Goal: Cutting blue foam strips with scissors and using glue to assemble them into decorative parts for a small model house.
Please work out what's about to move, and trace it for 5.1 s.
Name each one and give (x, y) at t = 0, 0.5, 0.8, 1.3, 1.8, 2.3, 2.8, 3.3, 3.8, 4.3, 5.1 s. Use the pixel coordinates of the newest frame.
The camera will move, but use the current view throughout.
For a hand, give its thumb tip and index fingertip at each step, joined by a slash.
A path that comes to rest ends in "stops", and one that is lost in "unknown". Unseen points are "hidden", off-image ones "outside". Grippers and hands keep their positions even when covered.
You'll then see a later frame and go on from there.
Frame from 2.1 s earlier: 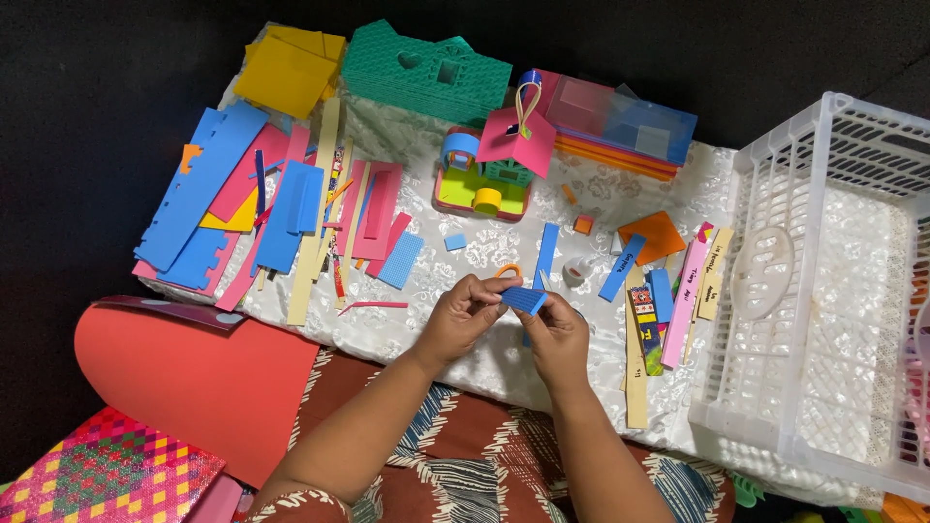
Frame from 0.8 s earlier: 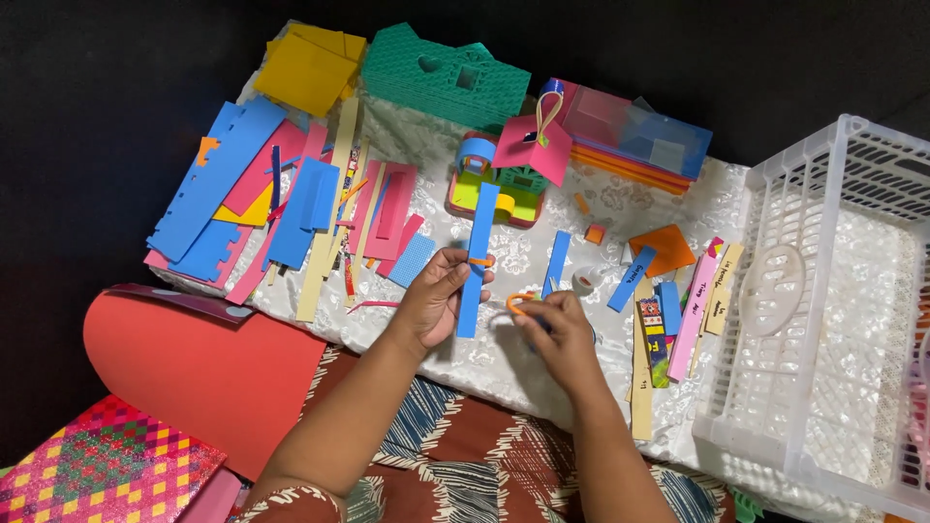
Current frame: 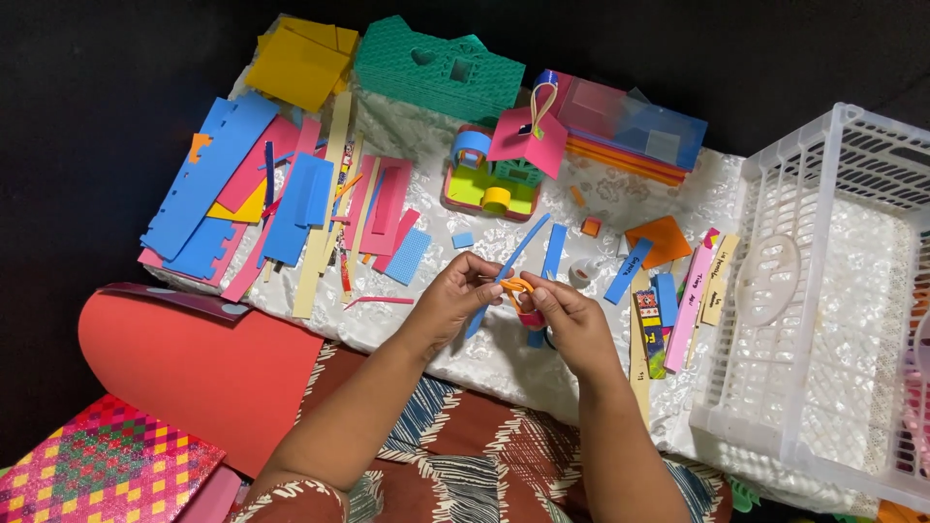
long blue foam strip with orange tie: (504, 272) (497, 269) (493, 273) (494, 274) (502, 268) (504, 270) (517, 279) (516, 261) (537, 251) (515, 240) (504, 245)
orange foam loop with pink base: (525, 299) (531, 277) (521, 285) (514, 305) (504, 304) (511, 311) (507, 310) (509, 293) (540, 295) (529, 279) (527, 269)
left hand: (502, 288)/(494, 272) (497, 279)/(491, 258) (496, 288)/(488, 265) (494, 290)/(486, 267) (505, 292)/(496, 274) (505, 291)/(492, 280) (503, 286)/(498, 276) (504, 277)/(500, 265) (515, 280)/(516, 267) (500, 268)/(500, 252) (489, 258)/(495, 248)
right hand: (534, 295)/(525, 278) (522, 289)/(516, 288) (512, 299)/(505, 302) (524, 301)/(526, 289) (517, 291)/(521, 277) (513, 292)/(517, 272) (513, 291)/(515, 283) (512, 279)/(517, 269) (523, 272)/(524, 263) (517, 281)/(526, 257) (531, 272)/(524, 257)

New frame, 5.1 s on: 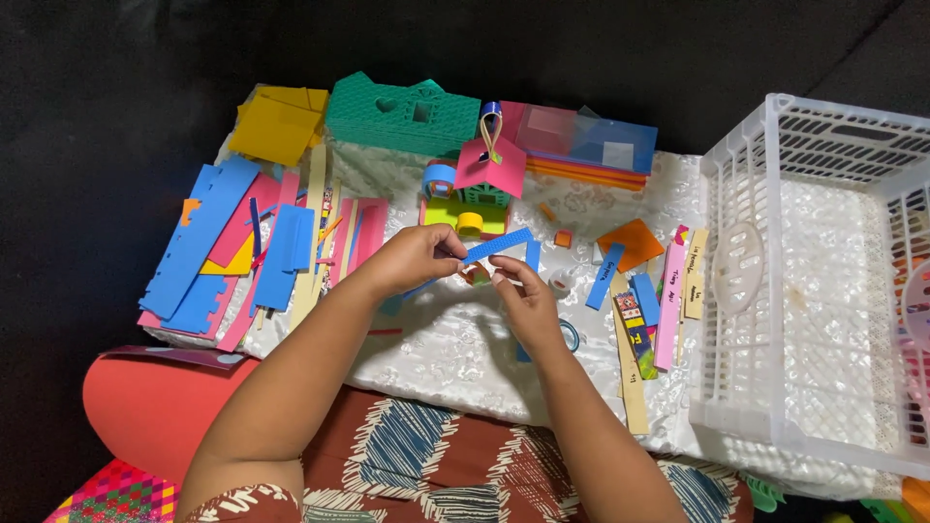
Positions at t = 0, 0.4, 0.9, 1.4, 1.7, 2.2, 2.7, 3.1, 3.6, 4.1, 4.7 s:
long blue foam strip with orange tie: (468, 257) (468, 253) (468, 259) (470, 262) (467, 272) (470, 295) (474, 307) stops
orange foam loop with pink base: (477, 273) (473, 279) (472, 280) (478, 285) (468, 299) (455, 313) stops
small white glue bottle: (559, 285) (559, 285) (559, 285) (559, 285) (559, 285) (559, 285) (559, 285) (560, 297) (596, 319) (559, 340) (556, 341)
left hand: (454, 271)/(460, 262) (456, 268)/(463, 259) (459, 273)/(465, 262) (464, 271)/(468, 254) (459, 280)/(464, 258) (460, 298)/(454, 284) (463, 305)/(464, 294) stops
right hand: (496, 279)/(487, 266) (490, 286)/(490, 273) (498, 282)/(504, 255) (476, 303)/(489, 263) (474, 320)/(475, 283) (478, 307)/(474, 290) (545, 289)/(578, 259) (545, 305)/(542, 270) (562, 326)/(578, 301) (537, 355)/(542, 324) (536, 356)/(537, 325)

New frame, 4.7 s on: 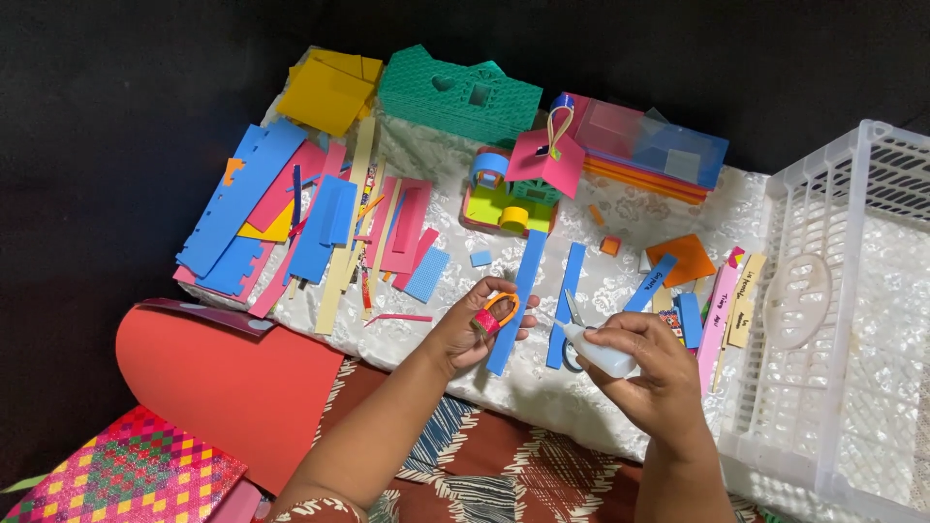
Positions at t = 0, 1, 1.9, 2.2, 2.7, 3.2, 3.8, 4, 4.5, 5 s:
orange foam loop with pink base: (494, 314) (494, 313) (498, 312) (502, 310) (511, 315) (516, 316) (527, 314) (528, 313) (526, 311) hidden
small white glue bottle: (600, 352) (626, 341) (608, 276) (600, 277) stops
left hand: (507, 305)/(509, 290) (508, 305)/(508, 288) (506, 298)/(505, 272) (510, 296)/(510, 277) (511, 304)/(518, 276) (510, 293)/(523, 281) (519, 300)/(522, 269) (523, 302)/(524, 268) (525, 302)/(526, 274) (525, 304)/(529, 284)
right hand: (582, 367)/(590, 336) (602, 358)/(618, 330) (603, 282)/(644, 250) (564, 321)/(568, 305) (567, 312)/(552, 297) (550, 303)/(550, 298) (533, 299)/(542, 296) (535, 298)/(543, 293) (534, 299)/(535, 300) (535, 302)/(532, 301)

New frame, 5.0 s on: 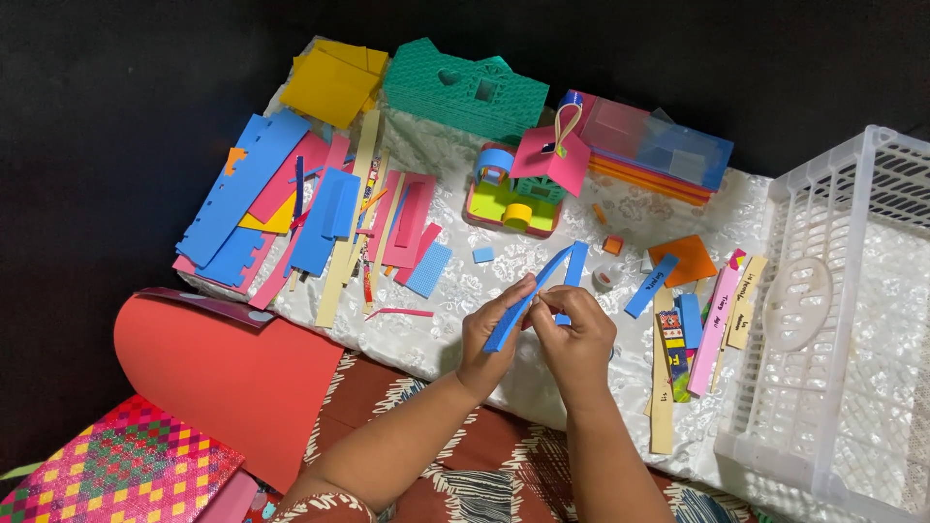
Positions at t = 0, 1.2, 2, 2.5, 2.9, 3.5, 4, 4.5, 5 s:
right hand: (541, 302)/(538, 300) (546, 301)/(542, 296) (536, 309)/(545, 305) (541, 297)/(550, 297) (541, 300)/(550, 301) (542, 302)/(545, 302) (544, 303)/(542, 302) (548, 302)/(556, 305) (546, 299)/(545, 298)

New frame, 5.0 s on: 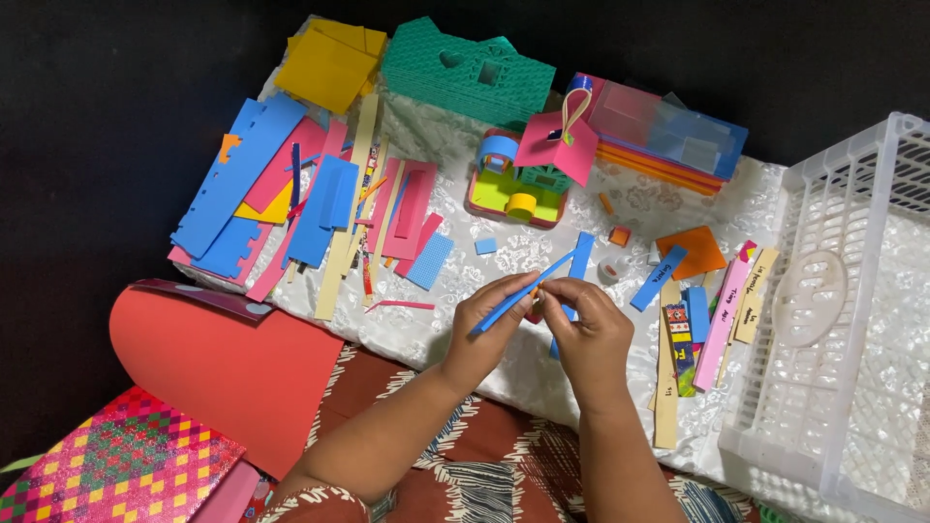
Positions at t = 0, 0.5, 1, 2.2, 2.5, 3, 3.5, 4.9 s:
long blue foam strip with orange tie: (525, 292) (519, 284) (523, 286) (514, 269) (519, 264) (577, 275) (586, 265) (553, 274)
orange foam loop with pink base: (535, 311) (524, 315) (526, 319) (508, 297) (502, 290) (537, 286) (549, 275) (565, 293)
left hand: (533, 296)/(542, 279) (526, 290)/(535, 278) (522, 289)/(534, 278) (523, 305)/(513, 286) (527, 293)/(521, 280) (557, 289)/(558, 270) (549, 291)/(541, 251) (556, 299)/(561, 269)
right hand: (549, 290)/(549, 288) (540, 295)/(541, 284) (537, 293)/(539, 286) (528, 304)/(536, 300) (532, 300)/(539, 292) (560, 293)/(575, 292) (578, 292)/(594, 282) (585, 282)/(582, 264)

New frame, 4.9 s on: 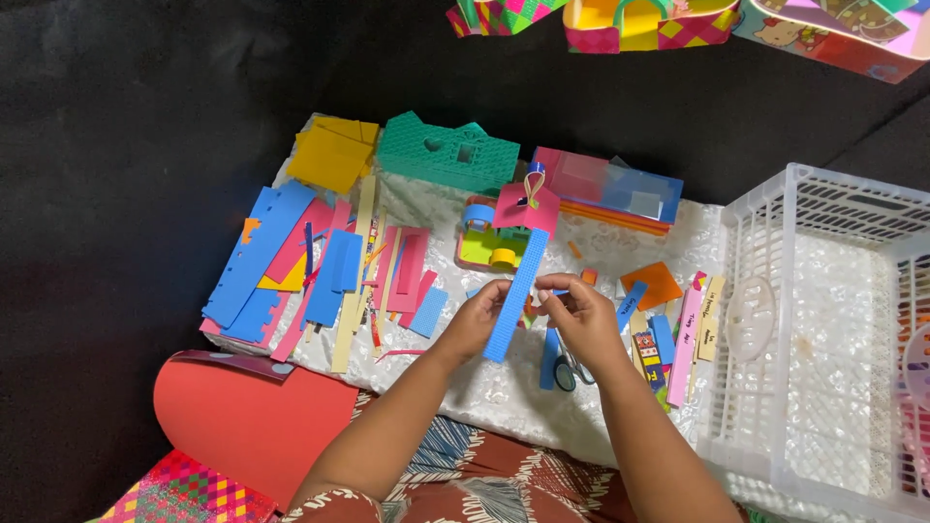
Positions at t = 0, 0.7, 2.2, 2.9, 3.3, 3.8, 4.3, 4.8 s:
long blue foam strip with orange tie: (517, 295) (503, 272) (498, 273) (515, 285) (513, 289) stops
orange foam loop with pink base: (529, 309) (503, 304) (497, 291) (513, 299) (512, 303) stops
left hand: (524, 316)/(525, 291) (491, 291)/(502, 288) (476, 286)/(465, 282) (495, 298)/(497, 285) (496, 300)/(503, 277) (493, 302)/(500, 281) stops
right hand: (542, 297)/(537, 283) (528, 288)/(524, 275) (536, 300)/(536, 288) (536, 305)/(534, 277) (534, 311)/(529, 287) stops

